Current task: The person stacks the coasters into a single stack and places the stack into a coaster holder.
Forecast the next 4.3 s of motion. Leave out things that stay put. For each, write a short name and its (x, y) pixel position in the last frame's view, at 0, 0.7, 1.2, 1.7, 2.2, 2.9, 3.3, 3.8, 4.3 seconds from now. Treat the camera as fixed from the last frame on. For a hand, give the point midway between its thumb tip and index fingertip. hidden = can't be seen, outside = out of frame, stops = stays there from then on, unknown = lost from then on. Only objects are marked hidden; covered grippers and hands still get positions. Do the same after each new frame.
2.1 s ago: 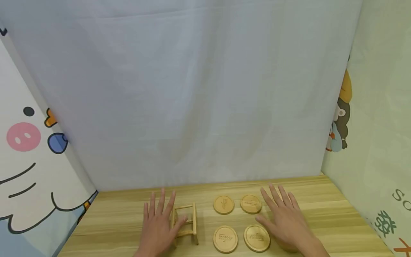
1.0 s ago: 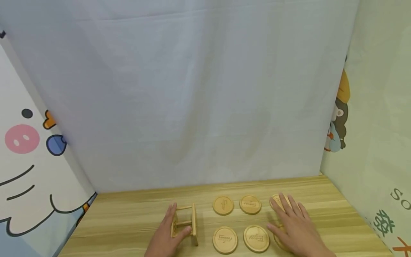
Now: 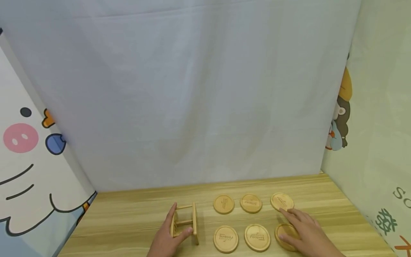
round wooden coaster: (288, 237) (288, 237) (288, 237) (288, 236) (288, 236) (286, 235) (282, 234) (274, 232) (268, 232)
right hand: (271, 217) (273, 223) (273, 226) (274, 229) (274, 230) (272, 227) (269, 227) (261, 226) (255, 225)

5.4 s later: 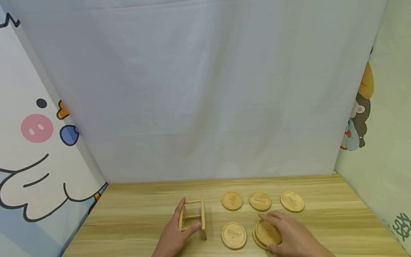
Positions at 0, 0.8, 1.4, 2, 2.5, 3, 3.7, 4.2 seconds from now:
right hand: (256, 225) (255, 227) (254, 228) (254, 229) (252, 227) (247, 223) (239, 223) (234, 227)

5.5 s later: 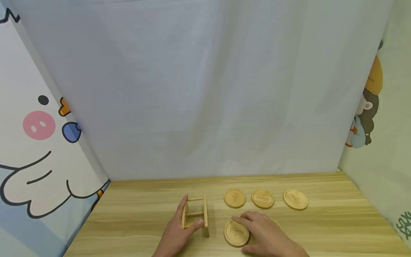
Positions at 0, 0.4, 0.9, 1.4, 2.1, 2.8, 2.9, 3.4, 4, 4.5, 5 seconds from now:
round wooden coaster: (236, 233) (236, 233) (236, 233) (236, 233) (237, 233) (238, 234) (238, 234) (240, 234) (245, 233) (248, 232) (250, 231)

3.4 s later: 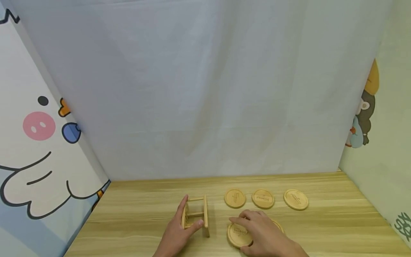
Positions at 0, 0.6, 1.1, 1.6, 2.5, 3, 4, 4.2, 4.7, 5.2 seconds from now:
round wooden coaster: (240, 234) (246, 233) (249, 232) (250, 231) (255, 230) (257, 229) (261, 230) (261, 229) stops
right hand: (231, 227) (235, 225) (238, 225) (240, 224) (245, 222) (247, 222) (250, 223) stops

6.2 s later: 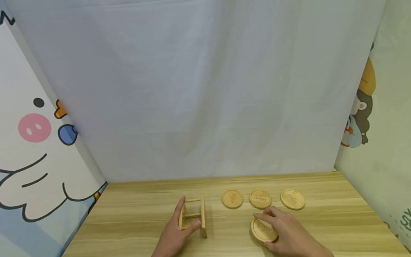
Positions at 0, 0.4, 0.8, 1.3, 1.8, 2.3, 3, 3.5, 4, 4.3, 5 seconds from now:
right hand: (252, 223) (253, 224) (254, 223) (255, 223) (255, 224) (255, 223) (253, 222) (254, 207) (260, 196) (264, 192) (268, 190)

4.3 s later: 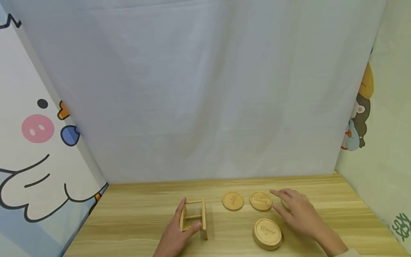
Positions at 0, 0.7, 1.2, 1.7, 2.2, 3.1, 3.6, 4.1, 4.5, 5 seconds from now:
right hand: (265, 194) (268, 192) (269, 193) (270, 195) (270, 198) (270, 200) (273, 197) (275, 196) stops

